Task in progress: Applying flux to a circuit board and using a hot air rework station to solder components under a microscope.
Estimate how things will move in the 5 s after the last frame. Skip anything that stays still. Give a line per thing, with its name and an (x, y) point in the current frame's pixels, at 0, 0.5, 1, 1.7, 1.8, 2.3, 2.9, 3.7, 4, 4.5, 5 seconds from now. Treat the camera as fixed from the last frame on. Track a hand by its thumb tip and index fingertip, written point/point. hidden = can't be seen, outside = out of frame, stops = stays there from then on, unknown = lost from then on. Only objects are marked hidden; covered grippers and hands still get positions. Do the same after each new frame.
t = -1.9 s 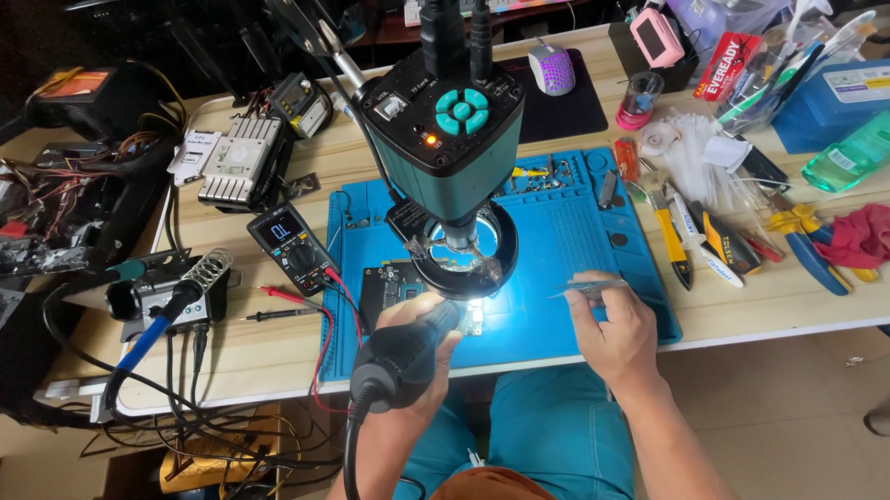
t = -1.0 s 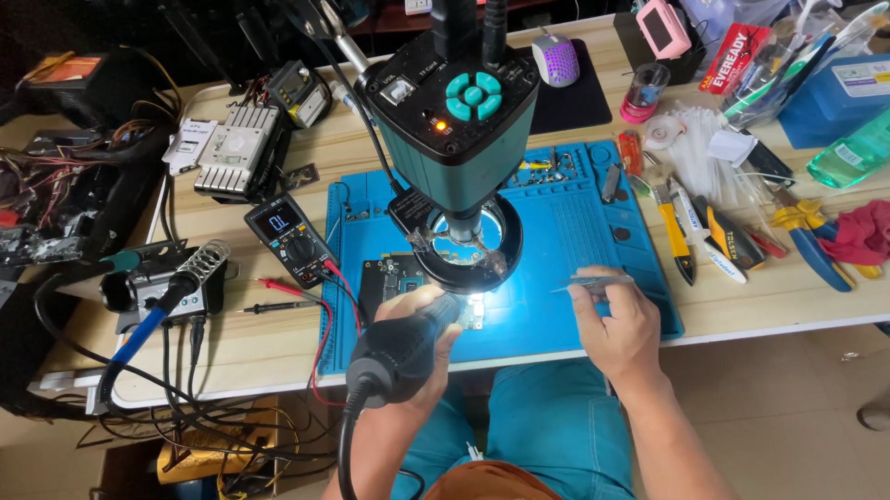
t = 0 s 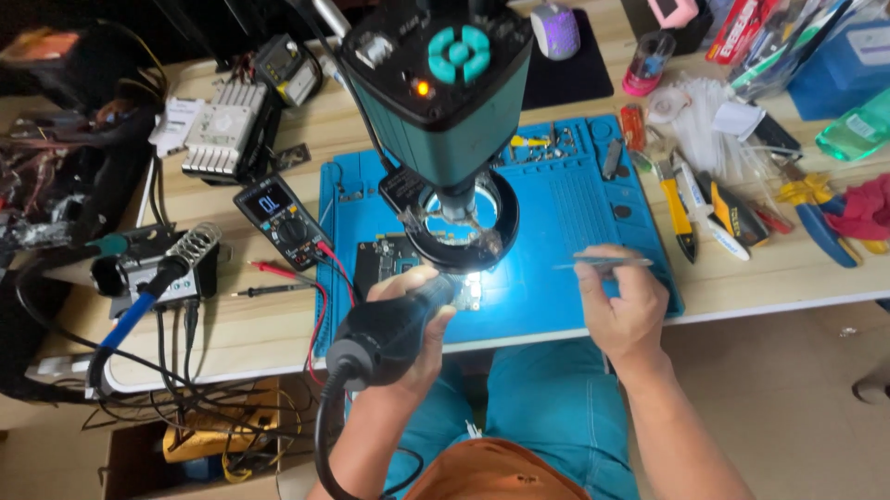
metal tweezers: (601, 262) (526, 244) (512, 257) (513, 251) (513, 251) (513, 252) (533, 241) (515, 252) stops
right hand: (579, 258)/(587, 257) (504, 245)/(509, 244) (505, 254)/(509, 262) (503, 251)/(508, 257) (504, 250)/(511, 262) (507, 250)/(511, 258) (515, 244)/(517, 245) (511, 253)/(522, 270) (511, 255)/(526, 277) (511, 256)/(524, 276) (500, 251)/(509, 255)

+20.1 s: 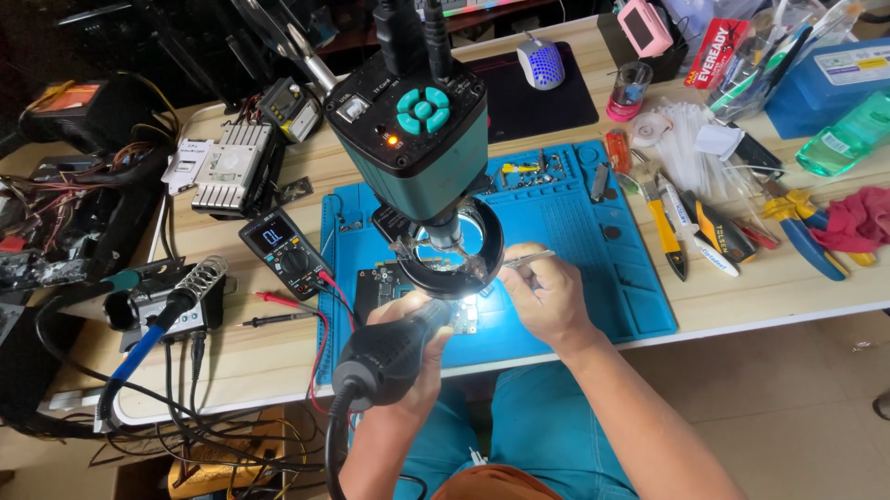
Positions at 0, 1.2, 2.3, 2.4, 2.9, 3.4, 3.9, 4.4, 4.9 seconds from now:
black hot air rework gun: (385, 354) (381, 353) (367, 354) (367, 354) (376, 355) (382, 353) stops
right hand: (504, 272)/(514, 269) (507, 271)/(511, 263) (499, 264)/(505, 267) (499, 264)/(503, 267) (501, 263)/(504, 260) (497, 265)/(508, 271) (501, 272)/(502, 268) stops

